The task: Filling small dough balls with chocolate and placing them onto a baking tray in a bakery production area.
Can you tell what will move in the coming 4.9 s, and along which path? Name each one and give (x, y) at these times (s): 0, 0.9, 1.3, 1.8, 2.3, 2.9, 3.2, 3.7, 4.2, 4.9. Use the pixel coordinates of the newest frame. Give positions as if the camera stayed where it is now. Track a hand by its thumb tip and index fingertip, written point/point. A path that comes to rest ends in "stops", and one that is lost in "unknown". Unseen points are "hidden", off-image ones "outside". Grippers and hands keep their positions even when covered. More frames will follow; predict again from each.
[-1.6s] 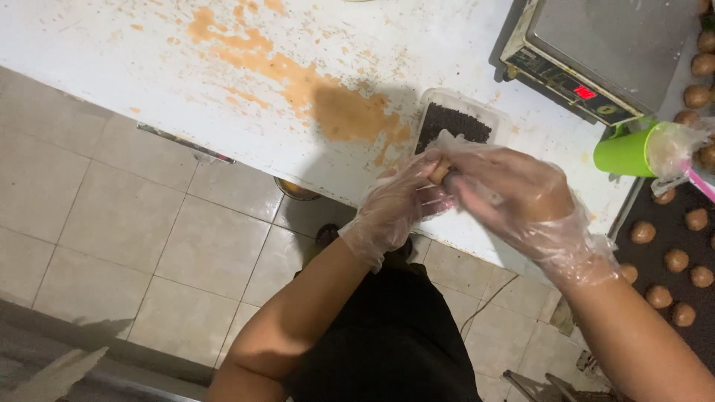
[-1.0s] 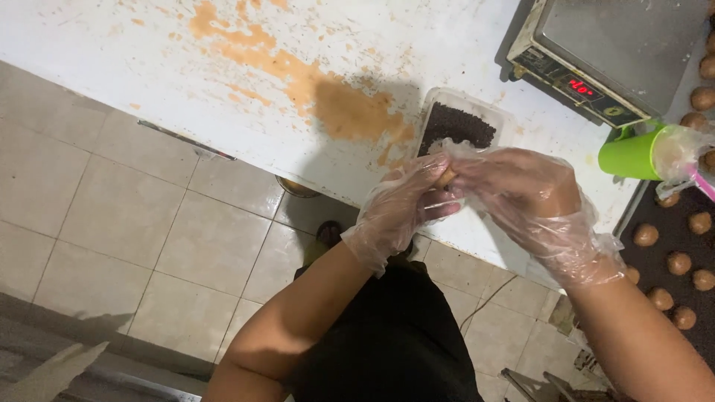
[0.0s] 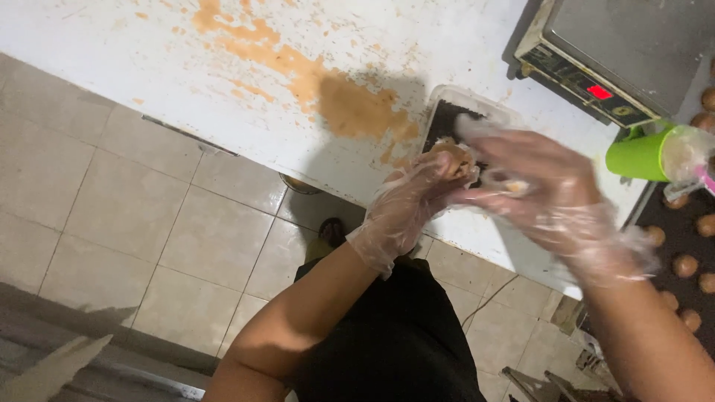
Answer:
left hand: (443, 161)/(451, 159) (450, 178)/(456, 162) (457, 180)/(459, 163) (443, 172)/(447, 164) (452, 172)/(452, 149) (439, 178)/(445, 138) (441, 175)/(446, 138) (444, 170)/(455, 141) (448, 172)/(455, 142) (446, 172)/(460, 149)
right hand: (456, 205)/(463, 138) (468, 178)/(466, 169) (459, 186)/(461, 164) (473, 191)/(463, 178) (451, 187)/(445, 178) (448, 195)/(452, 166) (456, 177)/(456, 166) (468, 167)/(467, 163) (473, 171)/(468, 158) (467, 166)/(462, 169)

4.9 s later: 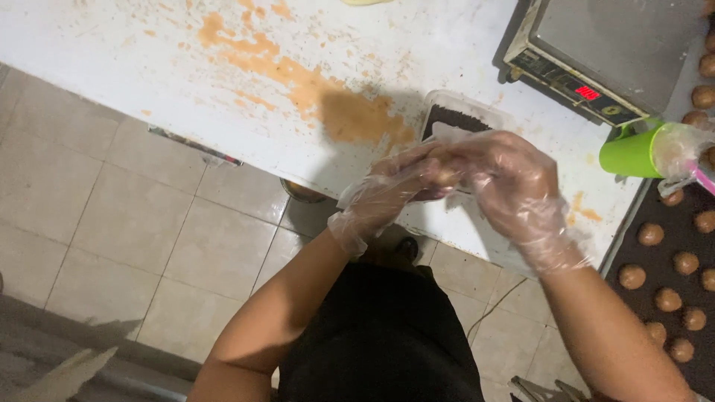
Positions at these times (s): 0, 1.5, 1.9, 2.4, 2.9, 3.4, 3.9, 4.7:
brown dough ball: (445, 171) (445, 161) (444, 171) (438, 166) (440, 149) (442, 163) (447, 156) (441, 165)
left hand: (441, 167)/(455, 146) (437, 154)/(450, 137) (441, 147)/(451, 142) (435, 164)/(452, 132) (437, 161)/(444, 122) (430, 149)/(449, 131) (437, 156)/(449, 130) (434, 161)/(445, 130)
right hand: (461, 161)/(456, 165) (446, 192)/(461, 152) (458, 162)/(455, 157) (441, 171)/(444, 161) (453, 157)/(460, 138) (460, 190)/(459, 150) (481, 176)/(484, 149) (449, 187)/(454, 162)

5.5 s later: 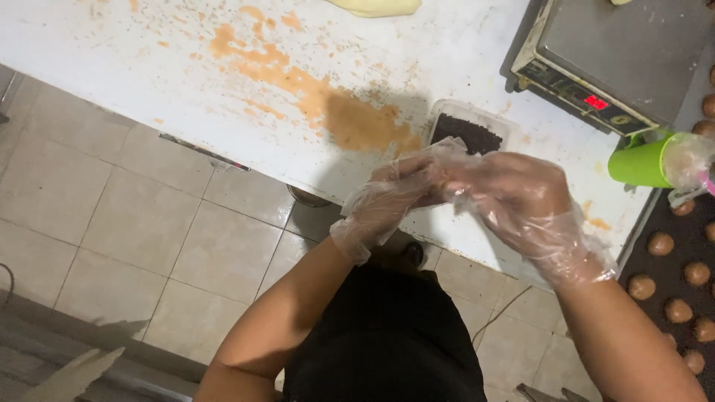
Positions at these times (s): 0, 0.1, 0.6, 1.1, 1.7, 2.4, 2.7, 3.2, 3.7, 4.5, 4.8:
brown dough ball: (447, 176) (446, 174) (449, 165) (448, 167) (441, 172) (440, 174) (434, 165) (433, 161) (434, 162) (435, 160) (438, 157)
left hand: (444, 167)/(459, 153) (444, 165)/(453, 155) (443, 160)/(447, 134) (434, 162)/(451, 134) (438, 175)/(460, 158) (439, 181)/(456, 160) (432, 172)/(448, 144) (433, 174)/(447, 145) (439, 174)/(453, 161) (427, 163)/(435, 132) (433, 166)/(446, 126)
right hand: (454, 192)/(451, 181) (451, 176)/(449, 177) (432, 182)/(434, 176) (470, 179)/(465, 168) (460, 198)/(451, 168) (493, 185)/(453, 170) (456, 180)/(449, 159) (444, 163)/(443, 156) (447, 165)/(449, 155) (456, 169)/(450, 160) (508, 136)/(448, 158)

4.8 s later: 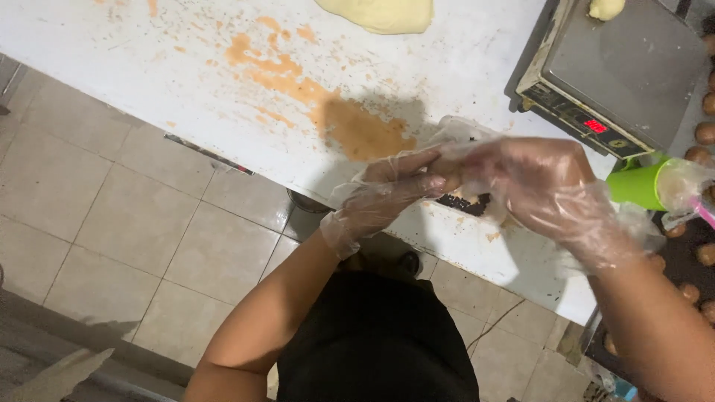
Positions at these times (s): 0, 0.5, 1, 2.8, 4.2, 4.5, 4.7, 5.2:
brown dough ball: (446, 174) (445, 174) (441, 188) (462, 215) outside outside outside (714, 371)
left hand: (440, 182)/(452, 144) (433, 180)/(456, 160) (441, 187)/(459, 158) (450, 243)/(456, 209) outside outside outside outside
right hand: (516, 159)/(457, 176) (463, 192)/(457, 175) (460, 194)/(447, 185) (473, 217)/(474, 192) outside outside outside outside

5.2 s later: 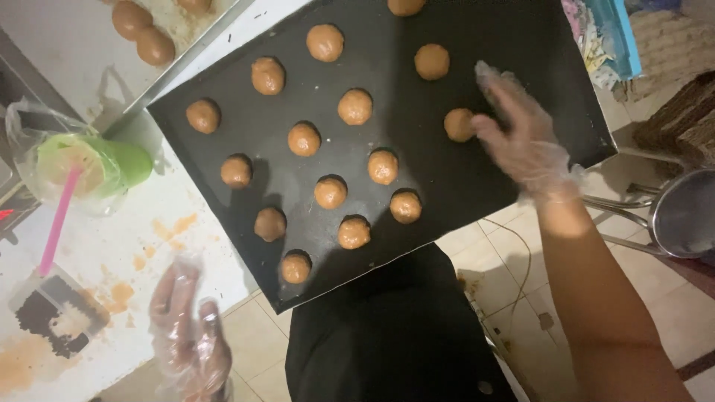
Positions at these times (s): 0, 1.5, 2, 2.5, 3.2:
right hand: (470, 117)/(478, 73) (447, 148)/(458, 101) (649, 95)/(625, 78) (110, 376)/(119, 285) outside

